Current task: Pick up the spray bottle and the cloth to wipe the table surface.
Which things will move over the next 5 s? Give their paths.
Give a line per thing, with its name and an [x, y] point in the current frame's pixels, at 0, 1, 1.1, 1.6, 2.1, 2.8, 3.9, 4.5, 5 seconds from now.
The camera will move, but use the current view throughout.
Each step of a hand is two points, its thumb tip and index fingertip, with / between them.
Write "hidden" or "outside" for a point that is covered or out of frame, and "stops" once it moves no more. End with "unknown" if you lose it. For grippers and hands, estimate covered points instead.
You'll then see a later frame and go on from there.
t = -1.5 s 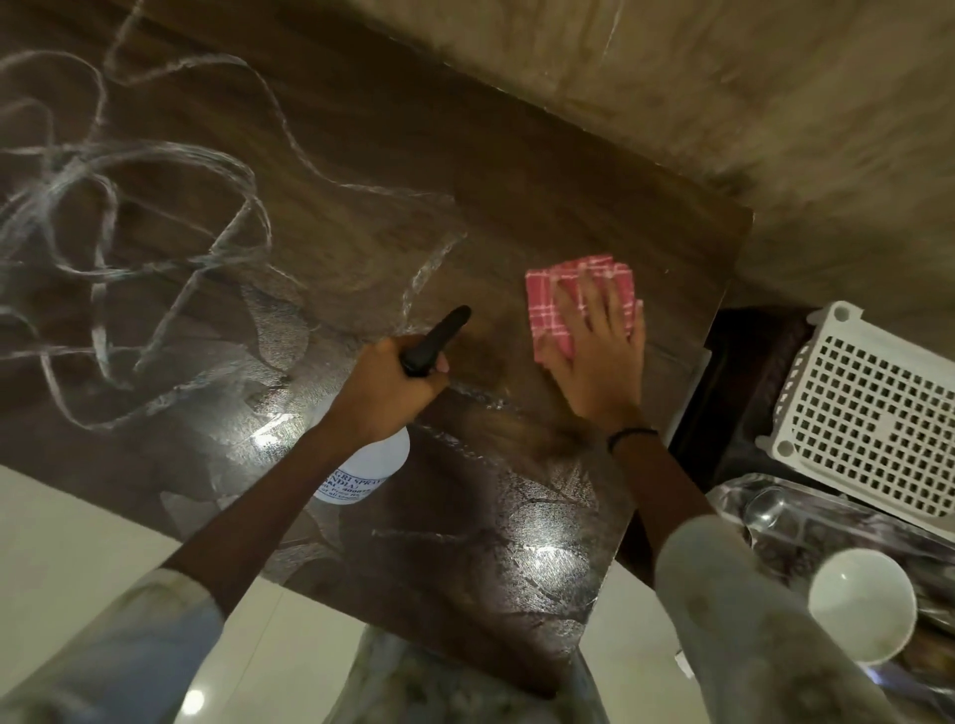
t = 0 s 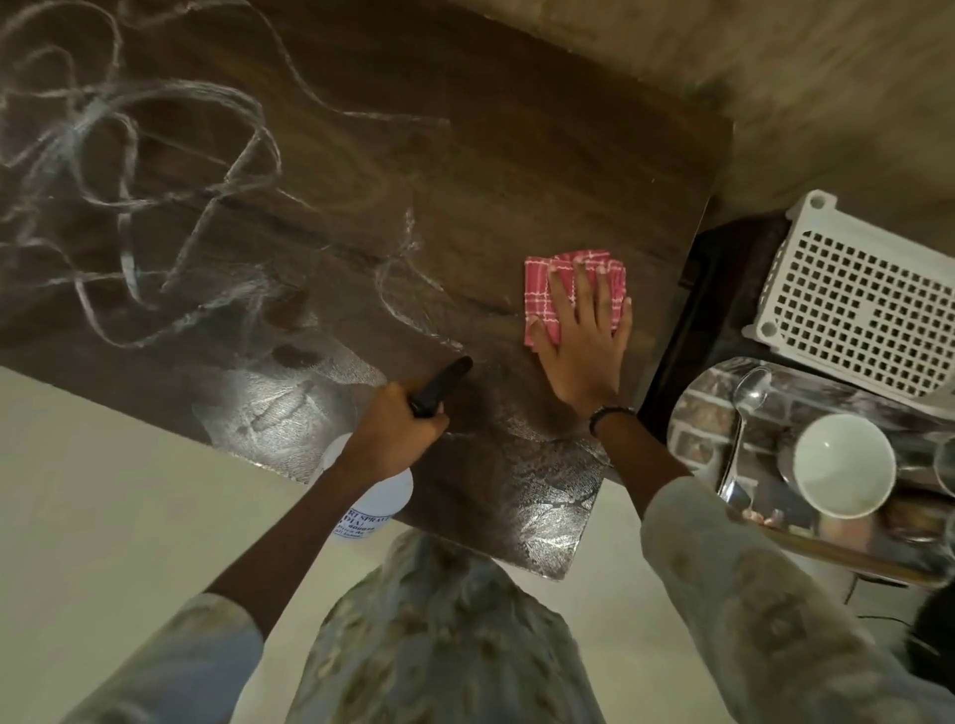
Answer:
white spray bottle with black nozzle: [385, 460] [352, 460] [351, 462] [337, 483] [330, 547] [320, 578] [197, 547] [165, 542] [133, 515]
red checked cloth: [575, 296] [456, 335] [495, 332] [422, 335] [451, 318] [493, 386] [365, 461] [389, 405] [272, 415]
left hand: [444, 409]/[441, 411] [400, 408]/[408, 401] [399, 405]/[402, 400] [382, 434]/[388, 422] [379, 490]/[389, 488] [371, 518]/[362, 532] [249, 496]/[253, 492] [223, 495]/[216, 498] [191, 460]/[188, 460]
right hand: [537, 320]/[557, 274] [434, 381]/[428, 328] [473, 376]/[471, 324] [396, 380]/[391, 331] [420, 354]/[423, 307] [461, 414]/[474, 368] [346, 510]/[333, 458] [362, 445]/[368, 394] [250, 464]/[240, 415]

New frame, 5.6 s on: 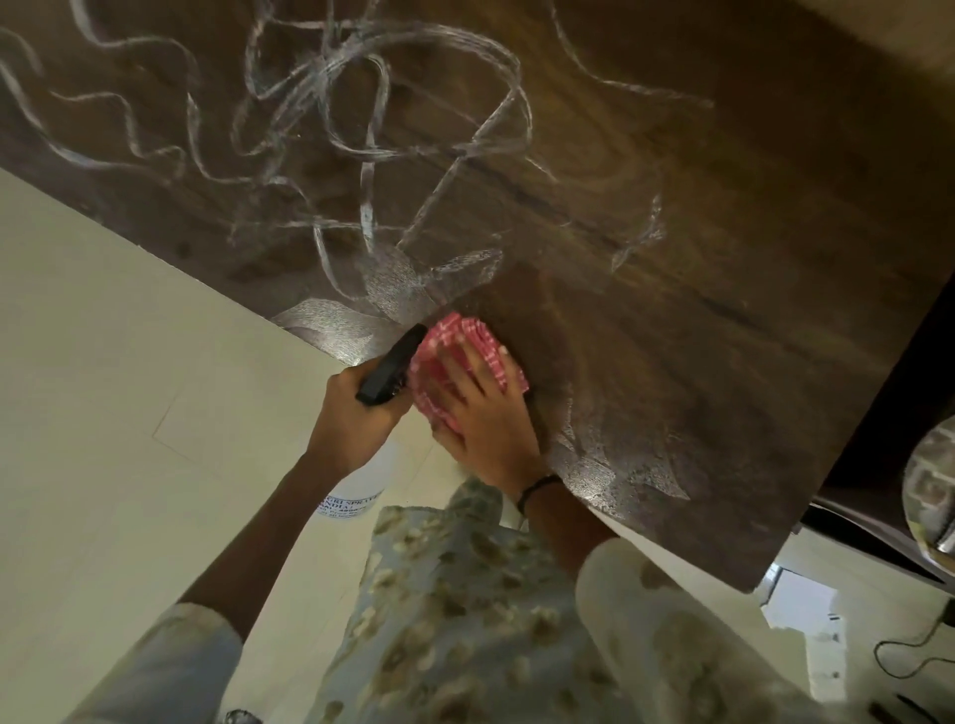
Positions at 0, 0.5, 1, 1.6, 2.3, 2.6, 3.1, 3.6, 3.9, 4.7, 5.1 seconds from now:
white spray bottle with black nozzle: [363, 439] [436, 390] [475, 370] [505, 337] [458, 338] [444, 317] [486, 263] [547, 190] [551, 179] [501, 169] [476, 149]
red checked cloth: [466, 367] [633, 333] [637, 326] [705, 246] [653, 251] [571, 197] [661, 183] [672, 183] [671, 184] [693, 67] [662, 132]
left hand: [416, 391]/[409, 395] [506, 356]/[514, 357] [547, 326]/[542, 332] [584, 291]/[564, 296] [515, 278]/[510, 282] [500, 255]/[491, 257] [551, 210]/[545, 216] [631, 148]/[628, 153] [631, 138]/[633, 136] [563, 121]/[568, 118] [542, 95]/[540, 103]
right hand: [436, 412]/[425, 364] [594, 358]/[612, 311] [605, 361]/[616, 310] [678, 281]/[681, 231] [629, 297]/[623, 243] [533, 236]/[540, 183] [618, 217]/[638, 168] [628, 209]/[656, 165] [626, 211]/[655, 166] [641, 90]/[672, 39] [626, 168]/[637, 125]

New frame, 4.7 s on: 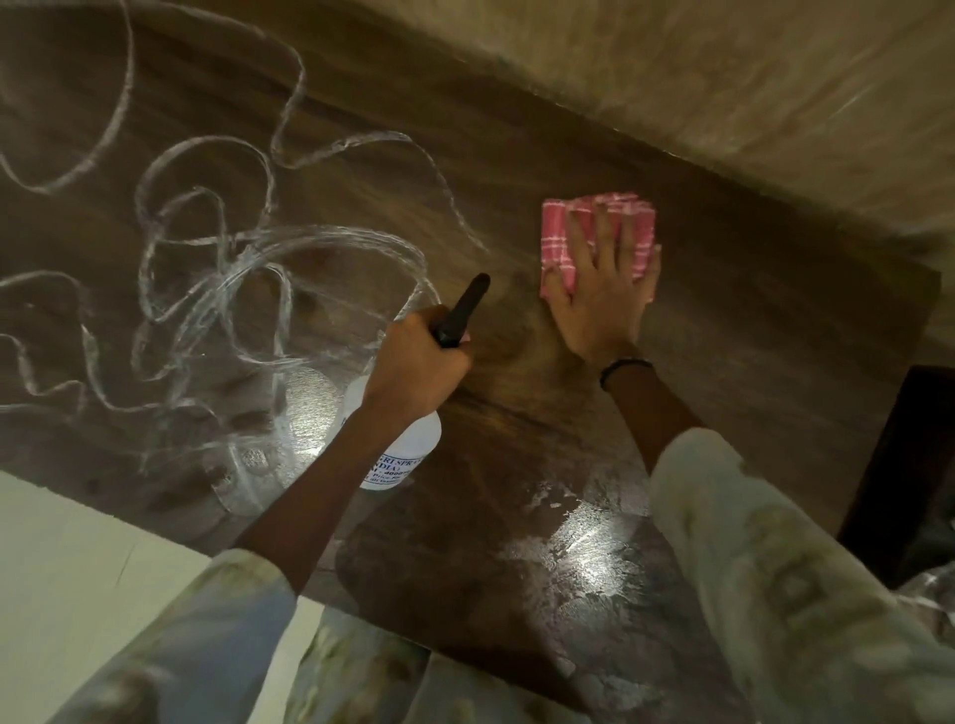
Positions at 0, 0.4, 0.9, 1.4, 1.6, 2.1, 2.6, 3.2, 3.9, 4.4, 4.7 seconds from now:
white spray bottle with black nozzle: [406, 402] [377, 383] [371, 346] [415, 298] [413, 293] [375, 283] [328, 276] [310, 317] [308, 323] [290, 261] [258, 231]
red checked cloth: [598, 245] [576, 311] [500, 303] [631, 229] [633, 215] [519, 170] [542, 128] [506, 176] [491, 201] [489, 197] [489, 138]
left hand: [465, 341]/[470, 339] [440, 316]/[440, 323] [438, 288]/[434, 295] [493, 241]/[493, 238] [496, 235]/[493, 228] [446, 229]/[443, 230] [395, 220]/[388, 223] [371, 249]/[365, 263] [370, 249]/[370, 253] [355, 196]/[352, 195] [324, 171]/[315, 158]
right hand: [550, 269]/[574, 216] [545, 352]/[552, 300] [473, 349]/[473, 301] [586, 250]/[613, 202] [588, 237]/[616, 187] [477, 205]/[495, 153] [492, 153]/[521, 99] [460, 202]/[481, 148] [453, 236]/[465, 178] [456, 240]/[469, 182] [450, 174]/[472, 121]

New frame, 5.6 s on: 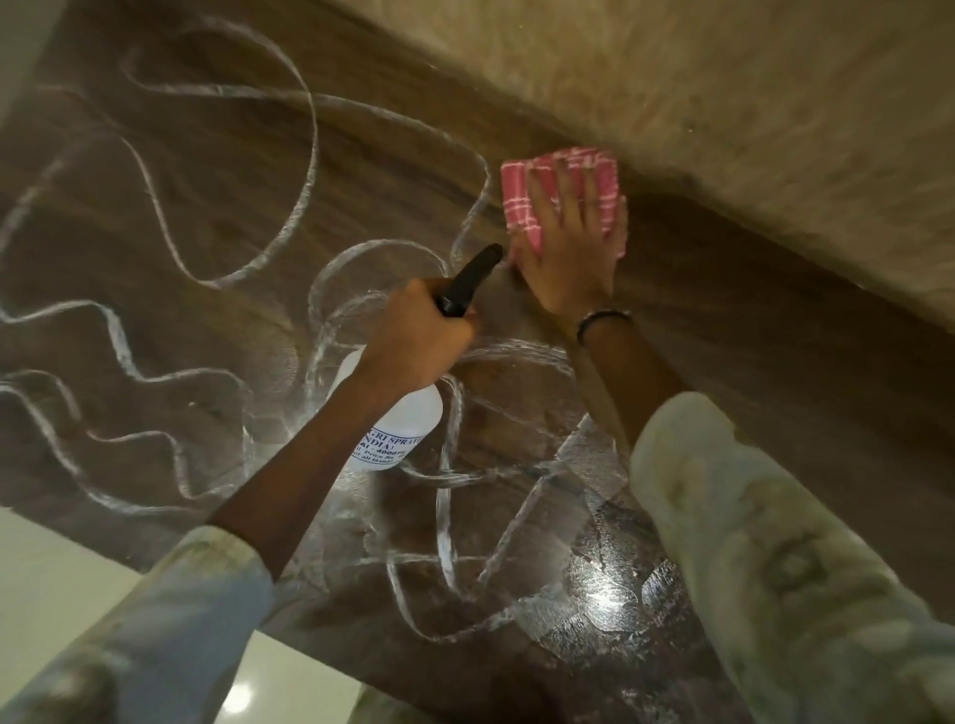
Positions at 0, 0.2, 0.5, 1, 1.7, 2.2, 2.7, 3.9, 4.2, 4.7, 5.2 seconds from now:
white spray bottle with black nozzle: [404, 376] [395, 385] [393, 413] [443, 544] [429, 606] [407, 594] [365, 600] outside outside outside outside
red checked cloth: [561, 200] [541, 266] [591, 249] [669, 343] [674, 396] [557, 459] [506, 403] [595, 545] [596, 549] [594, 548] [518, 631]
left hand: [475, 315]/[473, 325] [467, 323]/[461, 337] [465, 350]/[460, 363] [525, 486]/[516, 497] [497, 531]/[504, 556] [476, 524]/[462, 542] [444, 522]/[430, 555] outside outside outside/[434, 712] [391, 706]/[386, 709]
right hand: [517, 226]/[533, 176] [508, 311]/[512, 257] [541, 272]/[566, 216] [621, 376]/[643, 315] [628, 423]/[649, 364] [530, 513]/[527, 454] [466, 446]/[474, 390] [553, 579]/[571, 520] [555, 584]/[571, 525] [552, 581]/[566, 518] [494, 682]/[490, 618]

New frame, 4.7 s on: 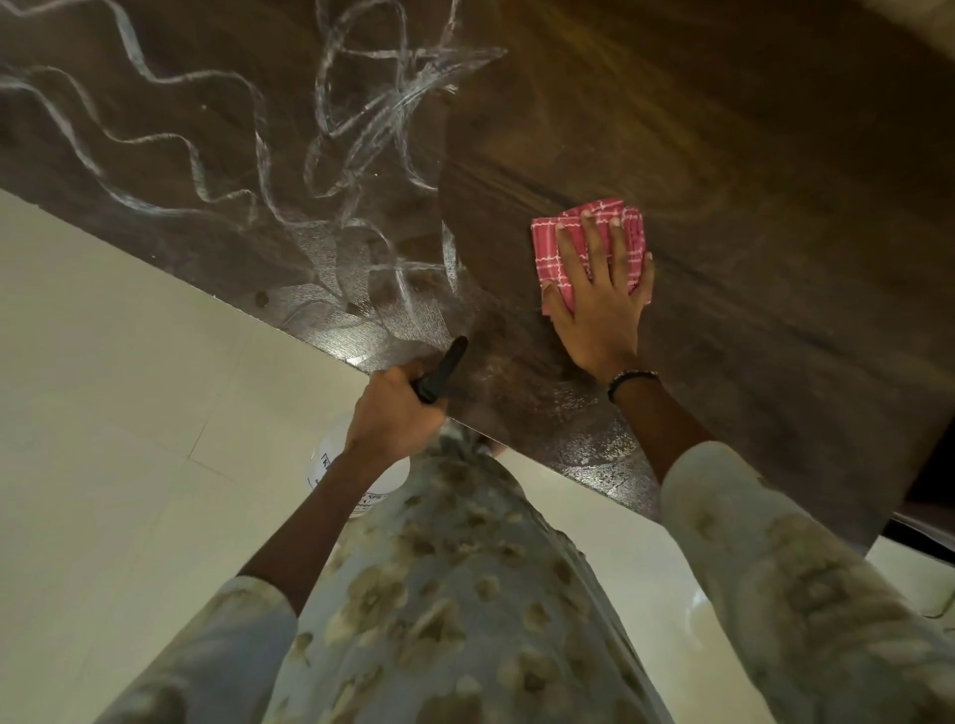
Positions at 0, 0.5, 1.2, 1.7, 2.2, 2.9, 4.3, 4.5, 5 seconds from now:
white spray bottle with black nozzle: [376, 440] [353, 431] [336, 469] [305, 445] [254, 409] [222, 369] [230, 261] [240, 248] [293, 205]
red checked cloth: [589, 251] [517, 329] [511, 381] [484, 336] [412, 344] [404, 302] [438, 216] [424, 143] [492, 159]
left hand: [434, 395]/[440, 385] [401, 370]/[397, 378] [392, 432]/[392, 430] [355, 400]/[348, 409] [306, 356]/[305, 358] [295, 315]/[302, 308] [304, 204]/[302, 211] [306, 188]/[303, 204] [378, 150]/[378, 163]
right hand: [549, 282]/[565, 232] [494, 371]/[491, 322] [492, 428]/[487, 378] [459, 379]/[459, 330] [400, 390]/[384, 346] [384, 345]/[380, 297] [409, 258]/[415, 212] [382, 175]/[404, 133] [456, 199]/[470, 152]

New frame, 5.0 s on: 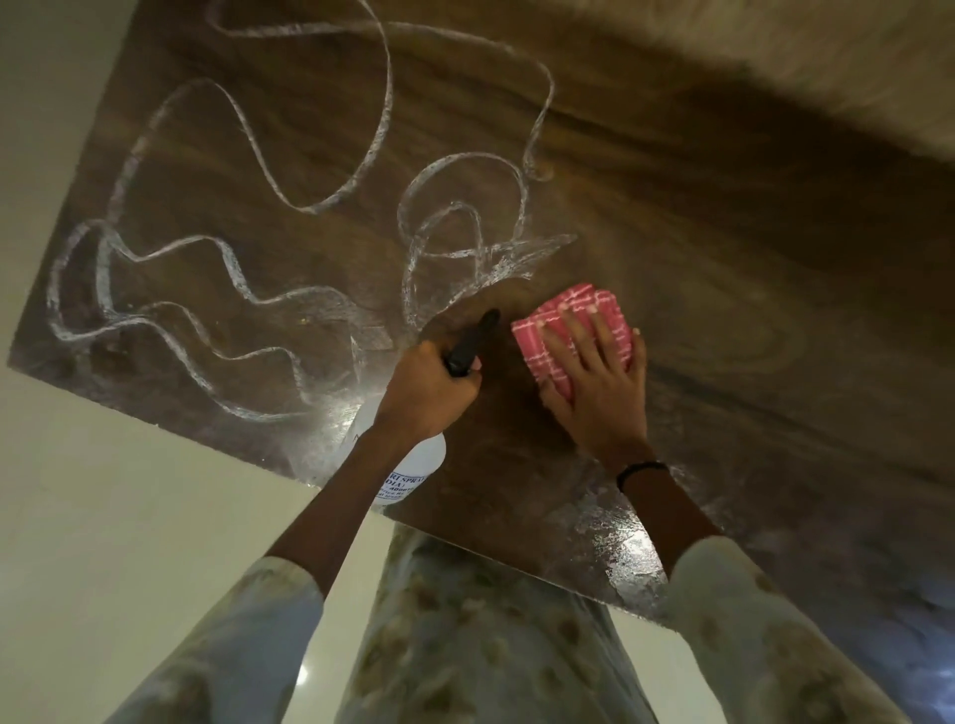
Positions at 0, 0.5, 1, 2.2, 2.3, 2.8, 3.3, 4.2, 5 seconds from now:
white spray bottle with black nozzle: [406, 425] [456, 367] [437, 360] [422, 228] [423, 214] [408, 182] [364, 159] [312, 119] [267, 129]
red checked cloth: [573, 337] [589, 310] [533, 213] [582, 181] [583, 176] [599, 60] [569, 100] [529, 49] [475, 62]
left hand: [478, 364]/[476, 370] [516, 308]/[515, 319] [481, 297]/[480, 306] [490, 177]/[491, 166] [498, 165]/[497, 161] [481, 123]/[477, 127] [432, 103]/[432, 102] [373, 62]/[366, 45] [325, 74]/[316, 65]
right hand: [543, 378]/[550, 329] [555, 350]/[567, 300] [493, 249]/[503, 208] [544, 216]/[560, 169] [546, 212]/[562, 165] [554, 90]/[580, 43] [538, 141]/[548, 100] [496, 81]/[511, 34] [447, 105]/[458, 62]

